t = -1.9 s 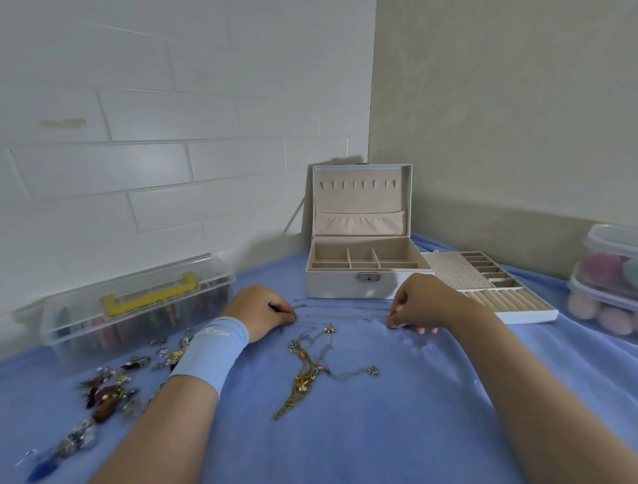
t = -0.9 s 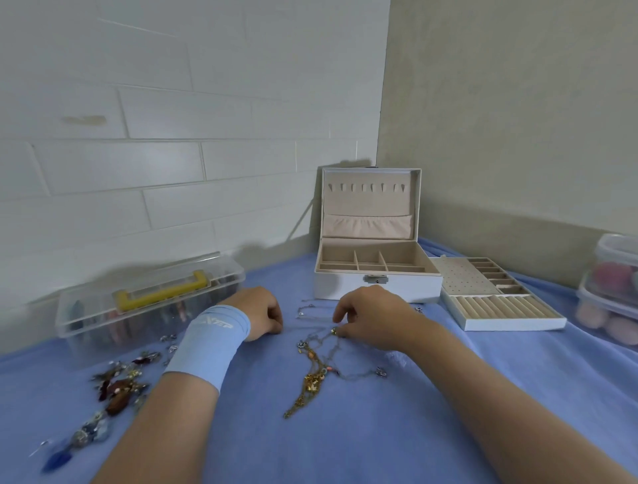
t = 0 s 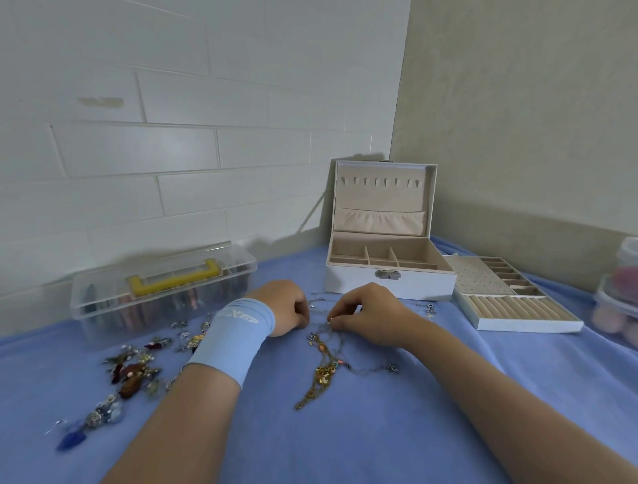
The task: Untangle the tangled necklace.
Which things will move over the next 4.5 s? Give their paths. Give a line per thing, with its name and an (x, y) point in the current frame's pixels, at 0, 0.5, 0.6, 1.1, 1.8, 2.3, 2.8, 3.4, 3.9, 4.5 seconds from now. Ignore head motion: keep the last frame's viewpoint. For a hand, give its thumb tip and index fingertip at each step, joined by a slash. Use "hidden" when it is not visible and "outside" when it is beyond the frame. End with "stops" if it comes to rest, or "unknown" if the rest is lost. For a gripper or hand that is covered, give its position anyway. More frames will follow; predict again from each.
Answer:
thin silver chain necklace: (357, 371) (357, 371) (357, 371) (345, 363) (350, 367) (350, 367) (348, 368) stops
left hand: (305, 318)/(308, 320) (278, 319)/(284, 323) (268, 323)/(265, 322) (258, 332)/(246, 333) (294, 313)/(303, 324) (290, 298)/(285, 323) (288, 279)/(293, 297) (285, 269)/(286, 275) (270, 273)/(279, 280) (270, 276)/(278, 290)
right hand: (331, 322)/(329, 322) (337, 300)/(332, 306) (336, 303)/(331, 308) (332, 309)/(328, 317) (348, 267)/(341, 274) (343, 273)/(335, 280) (312, 276)/(310, 276) (289, 293)/(279, 299) (300, 290)/(287, 287) (313, 275)/(304, 271)

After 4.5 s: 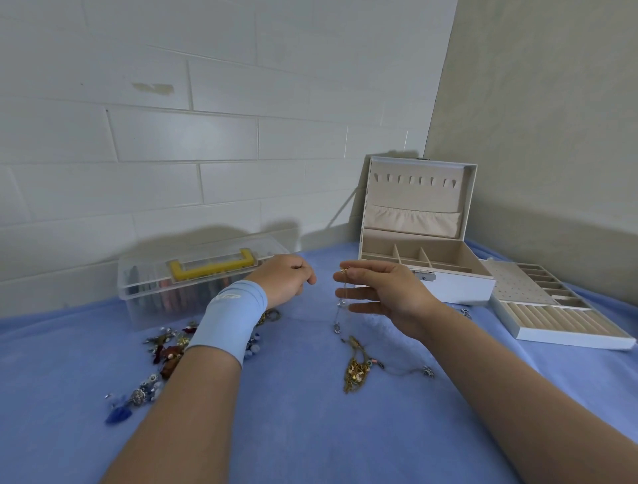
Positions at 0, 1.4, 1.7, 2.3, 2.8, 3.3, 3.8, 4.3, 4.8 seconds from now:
left hand: (304, 269)/(312, 284) (311, 283)/(301, 293) (293, 284)/(284, 287) (295, 270)/(298, 276) (318, 256)/(328, 273) (309, 270)/(312, 287) (291, 269)/(288, 283) (287, 265)/(285, 271) (287, 252)/(286, 264)
right hand: (349, 272)/(339, 266) (336, 284)/(328, 286) (337, 281)/(330, 282) (353, 256)/(338, 257) (321, 285)/(313, 282) (326, 291)/(319, 289) (351, 269)/(345, 261) (354, 265)/(351, 258) (355, 282)/(349, 268)

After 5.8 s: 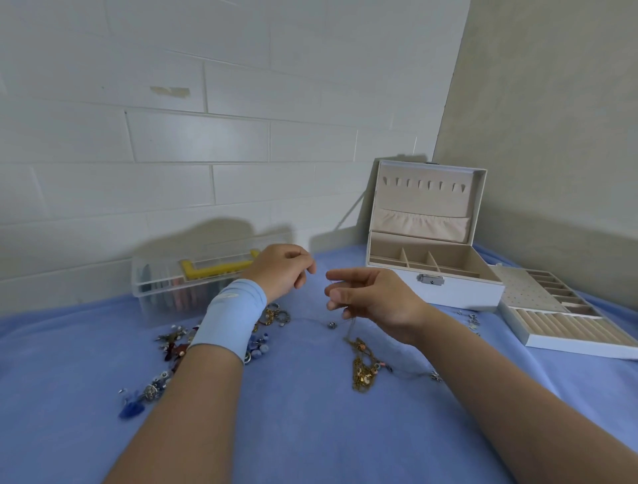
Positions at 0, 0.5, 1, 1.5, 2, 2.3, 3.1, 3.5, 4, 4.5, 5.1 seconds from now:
left hand: (306, 260)/(313, 276) (330, 298)/(332, 317) (332, 324)/(322, 326) (284, 280)/(272, 285) (284, 304)/(293, 300) (313, 327)/(319, 325) (314, 286)/(315, 292) (305, 289)/(310, 289) (306, 301)/(320, 300) (297, 304)/(314, 296) (321, 304)/(334, 290)
right hand: (332, 295)/(328, 279) (358, 269)/(358, 276) (376, 256)/(372, 265) (339, 289)/(335, 286) (325, 330)/(338, 332) (332, 323)/(336, 330) (345, 287)/(344, 298) (346, 288)/(345, 301) (349, 275)/(348, 290) (346, 284)/(345, 298) (316, 334)/(312, 303)

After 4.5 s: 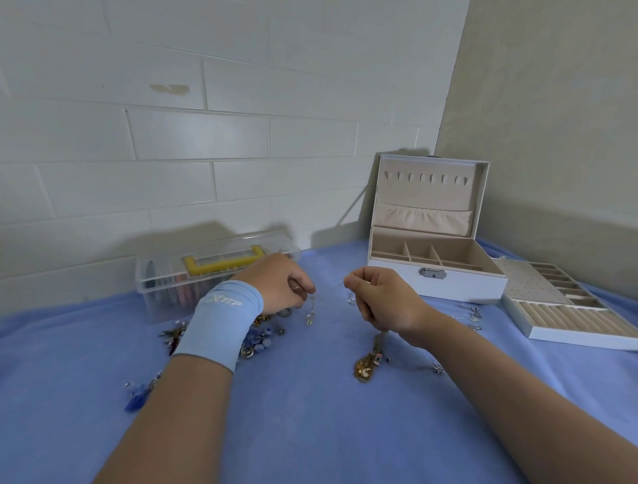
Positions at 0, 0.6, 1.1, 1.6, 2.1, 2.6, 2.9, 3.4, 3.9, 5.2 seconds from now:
left hand: (299, 299)/(315, 291) (322, 299)/(335, 284) (311, 305)/(324, 295) (337, 314)/(335, 301) (324, 309)/(332, 294) (330, 298)/(336, 290) (323, 289)/(335, 288) (340, 309)/(339, 304) (333, 281)/(333, 289) (298, 312)/(305, 313)
right hand: (347, 278)/(346, 292) (317, 328)/(314, 298) (337, 292)/(339, 305) (326, 298)/(317, 291) (339, 292)/(342, 302) (341, 282)/(342, 294) (340, 283)/(340, 293) (340, 285)/(340, 298) (343, 289)/(338, 287) (362, 312)/(342, 297)

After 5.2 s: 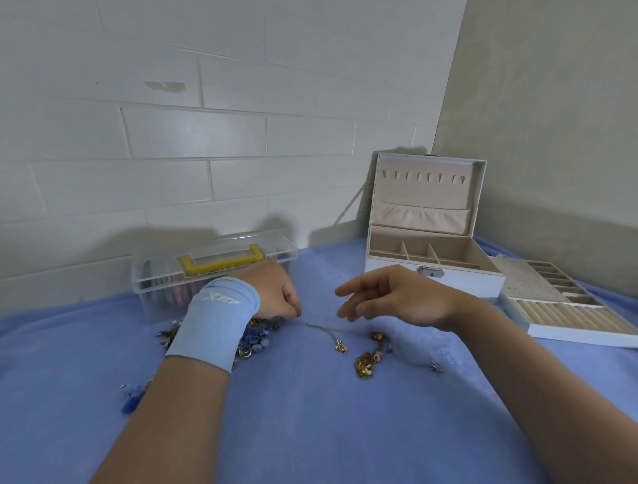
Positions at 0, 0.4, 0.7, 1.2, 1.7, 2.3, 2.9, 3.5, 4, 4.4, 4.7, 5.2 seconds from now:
gold necklace with charms: (367, 355) (367, 355) (367, 355) (367, 355) (367, 355) (367, 355) (367, 356) (392, 363) (384, 354) (396, 358) (395, 358) (397, 366)
thin silver chain necklace: (394, 354) (396, 355) (395, 349) (430, 298) (401, 301) (403, 321) (369, 316) hidden hidden hidden hidden hidden
left hand: (296, 311)/(303, 312) (361, 335)/(366, 324) (366, 317)/(368, 320) (403, 289)/(406, 297) (353, 276)/(357, 285) (349, 296)/(351, 302) (344, 318)/(350, 319) (314, 332)/(322, 324) (309, 300)/(312, 308) (306, 304)/(312, 311) (314, 305)/(315, 315) (311, 345)/(305, 352)
right hand: (360, 311)/(340, 296) (424, 375)/(417, 358) (432, 350)/(432, 351) (439, 253)/(437, 250) (452, 304)/(452, 308) (457, 333)/(477, 338) (383, 332)/(383, 330) (354, 341)/(359, 340) (348, 307)/(352, 312) (341, 310)/(349, 316) (341, 318)/(348, 324) (332, 349)/(339, 361)

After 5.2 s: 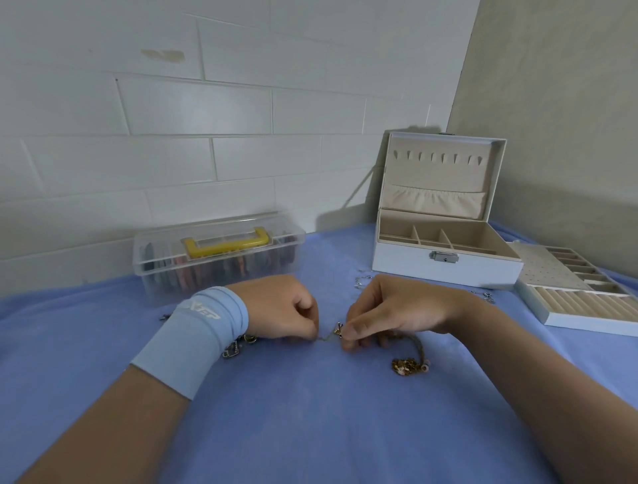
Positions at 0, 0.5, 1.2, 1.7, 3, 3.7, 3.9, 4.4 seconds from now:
left hand: (318, 330)/(313, 338) (311, 332)/(308, 343) (312, 297)/(310, 309) (311, 277)/(310, 290) (313, 281)/(315, 296) (307, 291)/(301, 304) (306, 295)/(300, 307) (304, 289)/(305, 303)
right hand: (340, 336)/(348, 347) (326, 340)/(319, 338) (318, 320)/(329, 327) (328, 304)/(339, 319) (337, 295)/(338, 309) (344, 338)/(356, 312) (332, 339)/(320, 315) (332, 303)/(333, 312)

